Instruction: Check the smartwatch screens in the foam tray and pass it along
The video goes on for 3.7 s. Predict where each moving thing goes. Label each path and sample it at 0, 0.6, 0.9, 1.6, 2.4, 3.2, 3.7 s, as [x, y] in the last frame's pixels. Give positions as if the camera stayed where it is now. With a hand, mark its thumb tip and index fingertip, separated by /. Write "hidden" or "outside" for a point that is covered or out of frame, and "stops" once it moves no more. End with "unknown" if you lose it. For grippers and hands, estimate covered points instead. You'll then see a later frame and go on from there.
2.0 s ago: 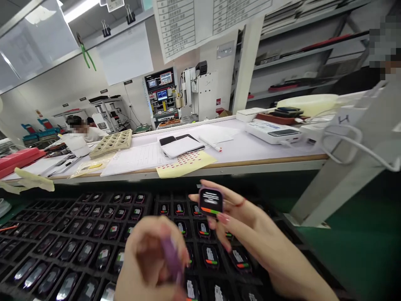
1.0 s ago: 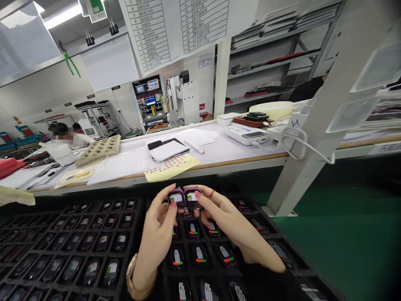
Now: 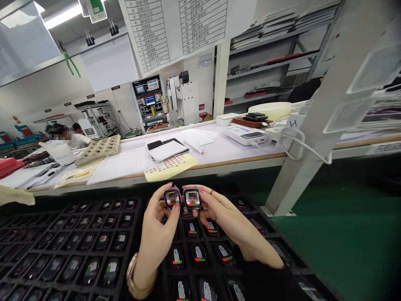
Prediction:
purple smartwatch: [172, 197] [171, 196] [164, 195] [160, 196] [171, 198] [168, 199] [153, 254]
purple smartwatch: [192, 197] [190, 196] [191, 196] [191, 197] [190, 197] [191, 199] [183, 216]
left hand: [178, 203]/[171, 185] [178, 202]/[169, 184] [171, 200]/[162, 182] [166, 200]/[158, 183] [176, 202]/[171, 185] [176, 204]/[169, 188] [152, 253]/[153, 240]
right hand: [196, 188]/[183, 188] [190, 205]/[182, 185] [189, 203]/[181, 185] [188, 202]/[181, 187] [188, 200]/[182, 188] [187, 207]/[181, 188] [181, 229]/[176, 206]

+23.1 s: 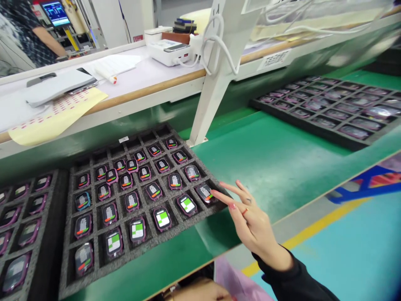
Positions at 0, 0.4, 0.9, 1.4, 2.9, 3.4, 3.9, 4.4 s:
right hand: [230, 204]/[212, 191] [207, 185]/[191, 179] [180, 196]/[167, 193] [133, 222]/[120, 214] [83, 231]/[87, 217] [82, 220]/[86, 208] [82, 207]/[85, 199] [86, 197]/[88, 190]

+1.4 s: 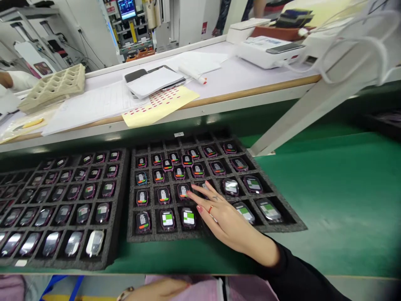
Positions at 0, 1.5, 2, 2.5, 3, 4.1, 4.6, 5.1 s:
right hand: [199, 206]/[183, 196] [152, 199]/[149, 190] [149, 190]/[147, 182] [146, 181]/[145, 175] [148, 174]/[147, 168] [153, 232]/[139, 222] [172, 218]/[157, 204] [183, 187]/[179, 176]

